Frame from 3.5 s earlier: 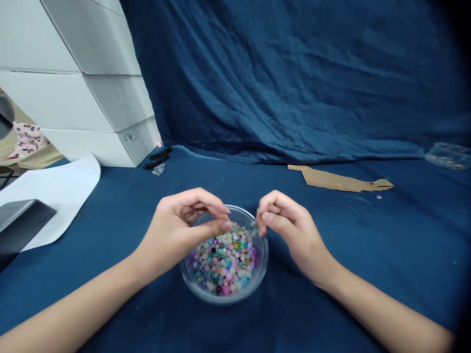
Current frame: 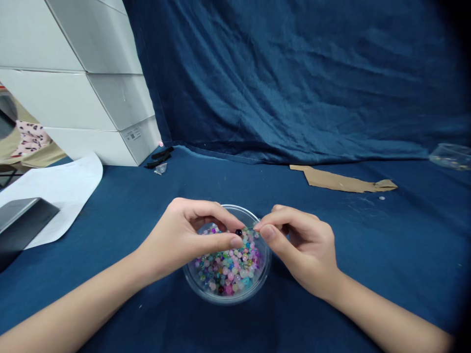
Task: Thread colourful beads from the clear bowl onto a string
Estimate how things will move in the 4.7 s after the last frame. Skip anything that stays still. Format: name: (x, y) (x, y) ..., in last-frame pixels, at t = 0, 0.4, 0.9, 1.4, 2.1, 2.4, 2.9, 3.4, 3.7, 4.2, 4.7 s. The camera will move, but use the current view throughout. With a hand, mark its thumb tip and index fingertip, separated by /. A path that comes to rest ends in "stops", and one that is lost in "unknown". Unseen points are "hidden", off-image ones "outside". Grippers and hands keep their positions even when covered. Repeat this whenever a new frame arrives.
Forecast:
string with threaded beads: (259, 229) (259, 228) (258, 230) (256, 232) (260, 233) (268, 221) (281, 229) (281, 230) (280, 231) (259, 226) (259, 225)
black bead: (238, 232) (239, 232) (239, 227) (241, 233) (261, 232) hidden hidden hidden hidden hidden hidden
left hand: (246, 244)/(244, 233) (245, 243)/(246, 232) (244, 239)/(246, 228) (245, 240)/(249, 231) (242, 236)/(244, 215) (241, 232)/(240, 215) (239, 237)/(238, 221) (213, 240)/(215, 240) (217, 245)/(215, 240) (243, 240)/(242, 231) (249, 242)/(241, 224)
right hand: (260, 228)/(257, 236) (258, 227)/(256, 235) (255, 229)/(256, 240) (250, 232)/(253, 243) (244, 236)/(244, 238) (265, 203)/(265, 210) (250, 235)/(250, 240) (252, 224)/(252, 234) (252, 225)/(252, 235) (258, 224)/(255, 231) (259, 224)/(257, 232)

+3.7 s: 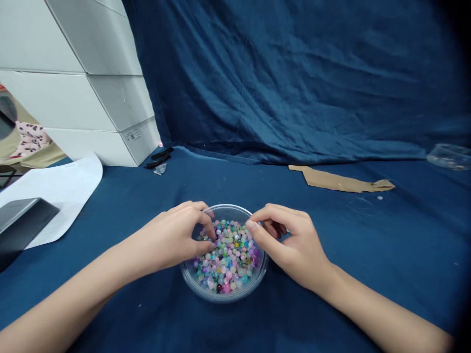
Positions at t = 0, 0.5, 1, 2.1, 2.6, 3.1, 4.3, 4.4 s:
string with threaded beads: (278, 229) (257, 225) (257, 224) (278, 224) (278, 225) (279, 225) stops
left hand: (216, 244)/(214, 239) (241, 239)/(241, 230) (247, 240)/(240, 222) (246, 243)/(231, 224) (242, 244)/(233, 224) (247, 241)/(232, 223) (245, 236)/(244, 231) (244, 237)/(245, 231)

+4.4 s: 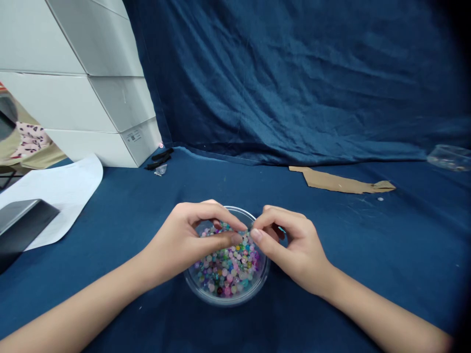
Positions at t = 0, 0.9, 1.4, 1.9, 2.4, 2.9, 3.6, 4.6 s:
string with threaded beads: (280, 231) (276, 217) (281, 230) (279, 230) (275, 229) (271, 228) (278, 229) (261, 220)
left hand: (246, 239)/(247, 234) (240, 234)/(239, 217) (244, 233)/(241, 222) (240, 230)/(238, 225) (235, 234)/(240, 229) (233, 259)/(237, 254) (232, 255)/(237, 253) (241, 237)/(242, 209)
right hand: (252, 231)/(256, 243) (261, 214)/(262, 223) (251, 233)/(254, 240) (247, 230)/(246, 237) (250, 226)/(251, 237) (248, 225)/(252, 237) (250, 222)/(254, 235) (262, 219)/(260, 229)

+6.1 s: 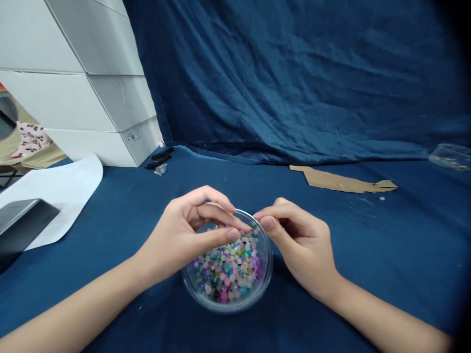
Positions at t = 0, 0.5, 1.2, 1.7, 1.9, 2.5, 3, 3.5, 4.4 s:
string with threaded beads: (259, 218) (259, 218) (283, 230) (283, 230) (282, 233) (272, 238) stops
purple bead: (241, 232) (242, 232) (237, 219) (241, 225) (243, 228) (241, 230) (240, 228) (239, 230) (242, 234)
left hand: (243, 236)/(233, 212) (244, 235)/(233, 217) (239, 221)/(226, 206) (244, 234)/(238, 216) (245, 236)/(241, 218) (243, 244)/(237, 219) (242, 232)/(236, 216) (242, 241)/(238, 223) (245, 239)/(247, 234)
right hand: (260, 219)/(254, 222) (260, 219)/(254, 222) (254, 223)/(253, 231) (254, 224)/(257, 235) (252, 227)/(255, 239) (246, 233)/(245, 240) (247, 230)/(246, 238) (246, 231)/(245, 238) (250, 233)/(254, 247)

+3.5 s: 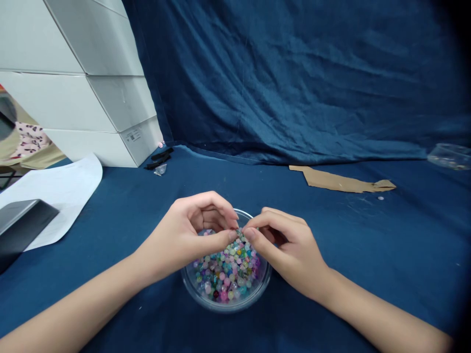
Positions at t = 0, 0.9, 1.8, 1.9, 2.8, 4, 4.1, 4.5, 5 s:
string with threaded beads: (271, 236) (273, 236) (273, 234) (265, 219) (261, 229) (240, 244) (241, 244) (271, 235) (270, 234)
purple bead: (238, 230) (240, 235) (244, 227) (257, 210) (260, 228) hidden hidden hidden hidden
left hand: (241, 241)/(237, 223) (244, 239)/(245, 235) (246, 234)/(247, 225) (246, 225)/(246, 218) (249, 260)/(252, 253) (237, 260)/(245, 258) (237, 262)/(246, 259) (214, 242)/(217, 241) (223, 236)/(222, 236)
right hand: (245, 231)/(244, 239) (249, 234)/(253, 248) (251, 226)/(251, 230) (262, 210)/(262, 214) (246, 230)/(247, 235) (235, 259)/(233, 266) (235, 257)/(236, 268) (245, 233)/(241, 240) (246, 230)/(241, 236)

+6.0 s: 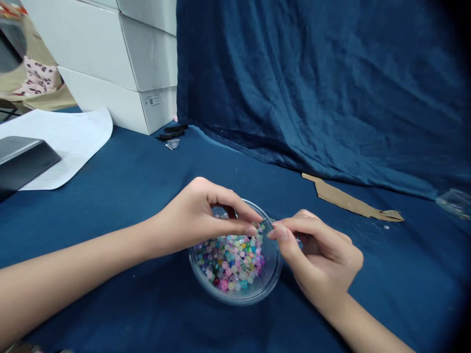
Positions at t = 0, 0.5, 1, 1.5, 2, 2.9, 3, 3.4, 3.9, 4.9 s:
string with threaded beads: (297, 241) (296, 238) (296, 238) (293, 239) (289, 239) (262, 229) (270, 219) stops
pale yellow-green bead: (260, 227) (258, 230) (258, 227) (260, 227) (261, 226) (260, 231) (274, 219) (271, 216) hidden hidden
left hand: (260, 235)/(265, 225) (259, 236)/(244, 225) (260, 237)/(252, 220) (260, 232)/(262, 223) (260, 229)/(264, 226) (260, 214)/(256, 202) (260, 212)/(254, 199) (260, 218)/(254, 203) (263, 215)/(255, 203) (245, 215)/(247, 212)
right hand: (276, 229)/(274, 230) (277, 224)/(275, 223) (275, 225)/(274, 229) (270, 230)/(269, 237) (264, 233)/(262, 238) (262, 233)/(265, 244) (272, 221)/(275, 234) (292, 215)/(295, 206) (263, 220)/(261, 211) (270, 218)/(269, 227)

